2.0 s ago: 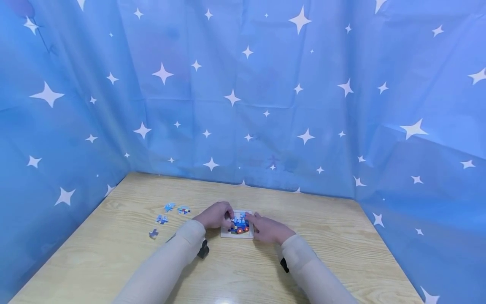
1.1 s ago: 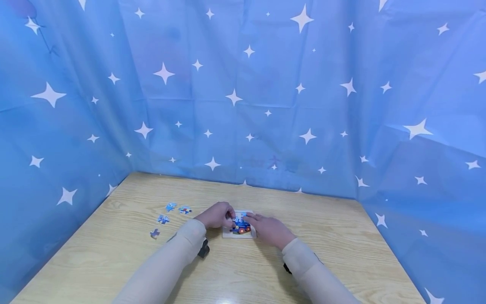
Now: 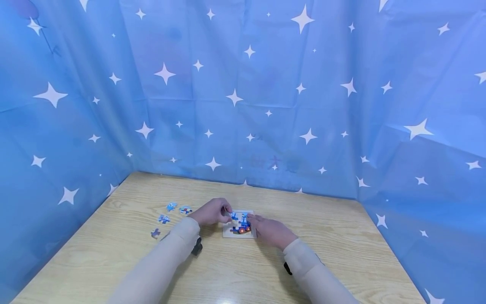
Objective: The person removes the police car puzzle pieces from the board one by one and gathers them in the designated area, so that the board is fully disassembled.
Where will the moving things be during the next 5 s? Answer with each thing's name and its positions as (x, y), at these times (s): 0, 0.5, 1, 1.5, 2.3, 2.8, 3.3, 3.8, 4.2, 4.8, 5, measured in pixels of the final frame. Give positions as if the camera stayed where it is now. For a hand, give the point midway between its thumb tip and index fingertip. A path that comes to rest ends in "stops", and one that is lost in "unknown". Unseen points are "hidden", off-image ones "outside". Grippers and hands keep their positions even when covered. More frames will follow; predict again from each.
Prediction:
blue and white center puzzle piece: (234, 216) (220, 211) (203, 208) (188, 215) (181, 221) stops
left hand: (237, 218) (222, 213) (206, 210) (191, 217) (184, 222) (185, 220) (209, 217) (237, 230) stops

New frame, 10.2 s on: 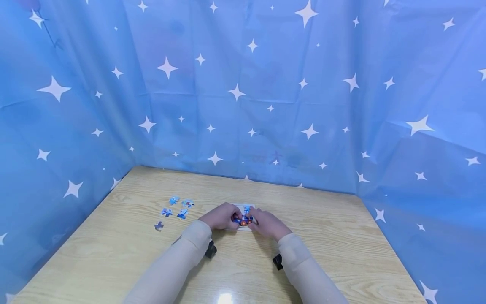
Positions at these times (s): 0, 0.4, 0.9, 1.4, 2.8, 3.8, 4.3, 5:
dark puzzle piece with red wheel: (241, 221) (240, 221) (239, 220) (231, 219) (186, 222) (176, 228) (175, 229) hidden
left hand: (245, 225) (245, 224) (245, 224) (236, 220) (191, 225) (181, 232) (183, 229) (220, 220)

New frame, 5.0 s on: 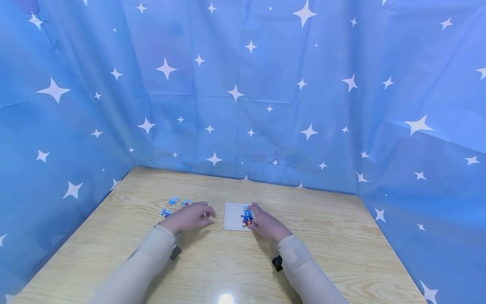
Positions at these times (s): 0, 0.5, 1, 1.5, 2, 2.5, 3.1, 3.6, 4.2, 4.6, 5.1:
light blue corner puzzle piece: (248, 208) (248, 208) (248, 208) (248, 208) (246, 209) (246, 209) (245, 209) (244, 208) (244, 209) (243, 208) (238, 208)
left hand: (219, 220) (234, 213) (241, 213) (246, 212) (249, 212) (250, 213) (246, 212) (246, 210) (245, 211) (243, 211) (239, 211)

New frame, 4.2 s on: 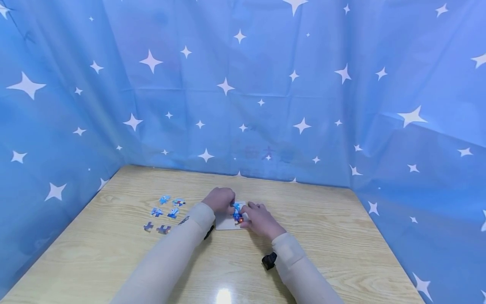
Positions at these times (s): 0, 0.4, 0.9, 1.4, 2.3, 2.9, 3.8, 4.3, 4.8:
light blue corner puzzle piece: (237, 206) (235, 206) (230, 206) (230, 206) (229, 207) (228, 207) (192, 200) (195, 206) (194, 205)
left hand: (238, 208) (236, 208) (232, 208) (231, 208) (231, 208) (229, 207) (195, 200) (197, 207) (198, 206)

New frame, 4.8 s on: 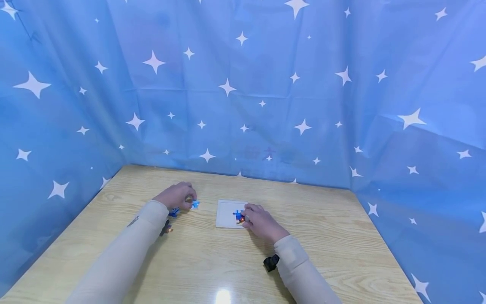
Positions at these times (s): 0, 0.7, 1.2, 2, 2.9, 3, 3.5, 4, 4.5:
bright blue edge puzzle piece: (238, 215) (238, 215) (238, 215) (239, 214) (240, 214) (240, 214) (235, 212) (224, 214) (216, 214)
left hand: (199, 205) (211, 202) (236, 211) (241, 215) (240, 213) (240, 213) (236, 210) (227, 212) (217, 213)

